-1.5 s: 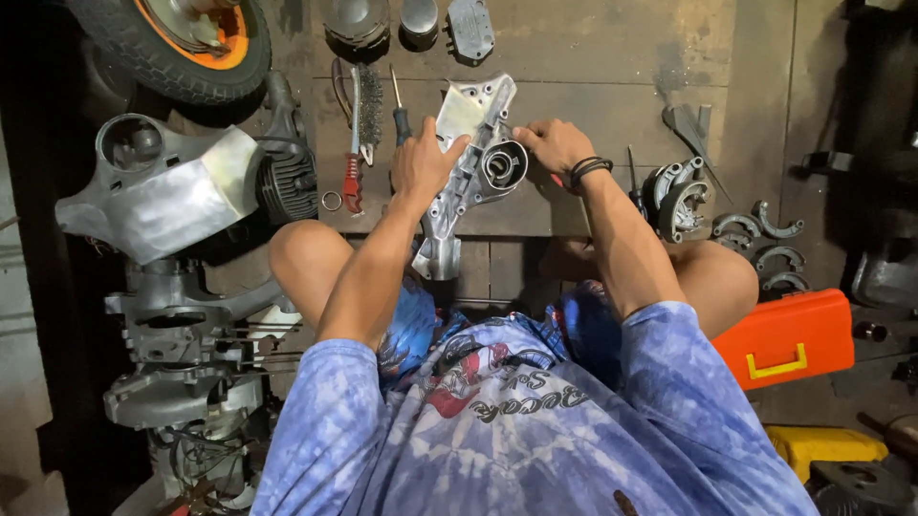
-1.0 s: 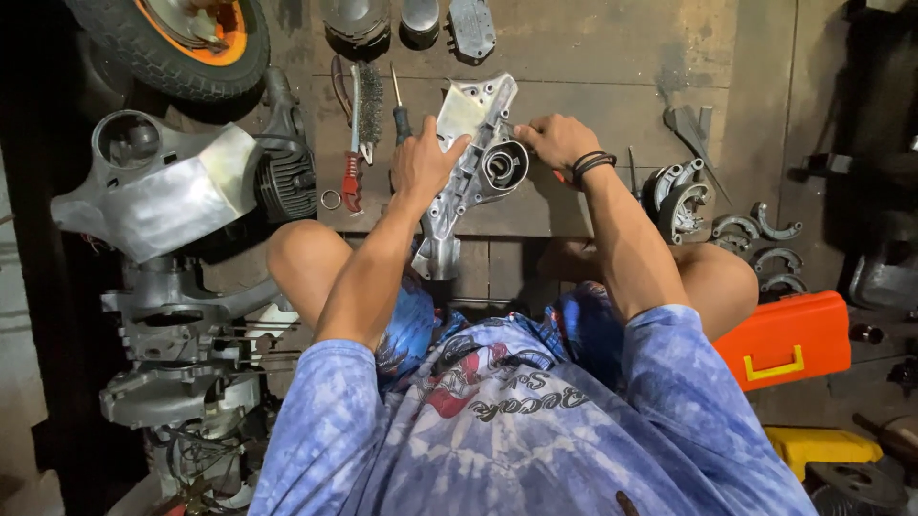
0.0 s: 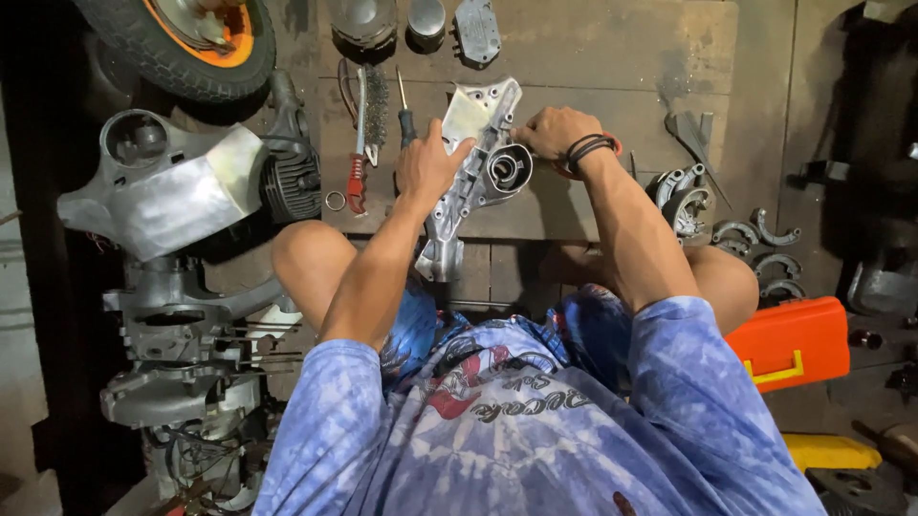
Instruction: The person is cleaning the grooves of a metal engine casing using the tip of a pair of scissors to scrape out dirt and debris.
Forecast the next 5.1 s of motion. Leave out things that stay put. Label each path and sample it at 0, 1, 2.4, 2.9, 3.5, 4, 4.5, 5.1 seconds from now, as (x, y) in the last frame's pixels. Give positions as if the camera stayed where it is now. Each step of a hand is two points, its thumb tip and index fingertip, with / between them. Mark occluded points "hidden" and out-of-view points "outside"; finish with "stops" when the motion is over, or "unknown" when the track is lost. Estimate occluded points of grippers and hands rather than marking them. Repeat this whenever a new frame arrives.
red-handled scissors: (562, 148) (560, 148) (576, 165) (622, 137) (563, 107) (534, 85) (538, 83) (557, 81)
left hand: (472, 140)/(437, 127) (474, 141)/(439, 127) (474, 140)/(438, 122) (472, 127)/(448, 105) (540, 135)/(539, 129) (517, 97)/(524, 98) (517, 99)/(522, 97) (514, 102)/(516, 81)
right hand: (515, 133)/(528, 149) (514, 131)/(523, 141) (543, 119)/(550, 127) (601, 114)/(617, 122) (567, 61)/(546, 70) (539, 67)/(541, 98) (542, 76)/(550, 101) (572, 86)/(575, 69)

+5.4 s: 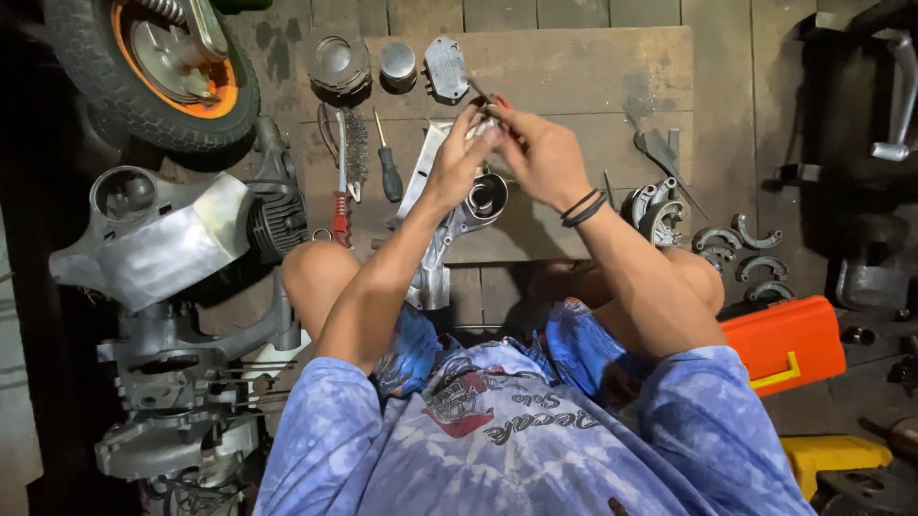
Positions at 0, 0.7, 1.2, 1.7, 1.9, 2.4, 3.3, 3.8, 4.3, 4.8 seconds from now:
red-handled scissors: (491, 106) (482, 137) (514, 120) (500, 141) (497, 147) (501, 172) stops
left hand: (496, 132)/(485, 101) (474, 122)/(492, 124) (484, 148)/(472, 112) (467, 132)/(460, 119) (468, 117)/(460, 120) (477, 167)/(478, 152) (470, 168)/(468, 166) (466, 170)/(463, 164) stops
right hand: (500, 138)/(493, 113) (480, 150)/(496, 86) (573, 126)/(534, 75) (506, 154)/(504, 112) (513, 157)/(499, 131) (515, 184)/(504, 164) (518, 184)/(504, 165) stops

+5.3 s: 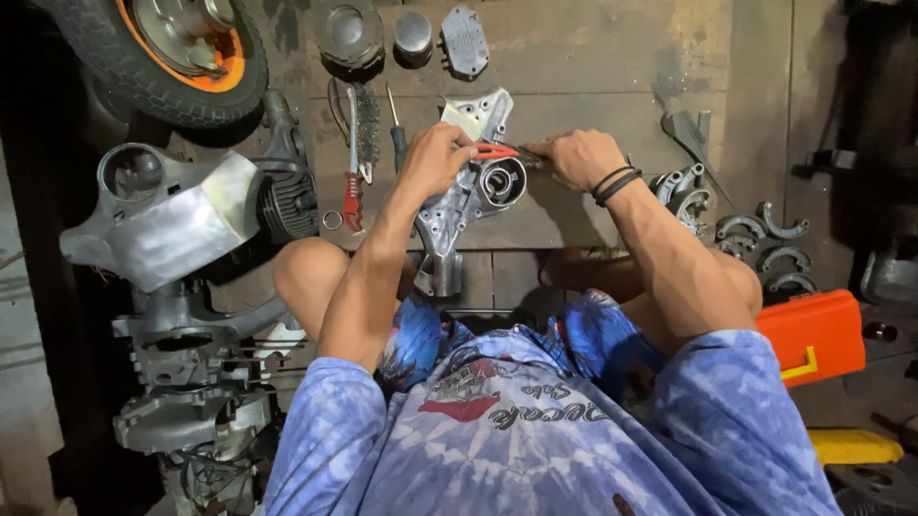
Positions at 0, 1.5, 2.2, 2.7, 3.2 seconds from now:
right hand: (552, 173)/(529, 151) (549, 168)/(531, 147) (539, 159)/(530, 153) (544, 171)/(540, 160) (545, 167)/(528, 149)

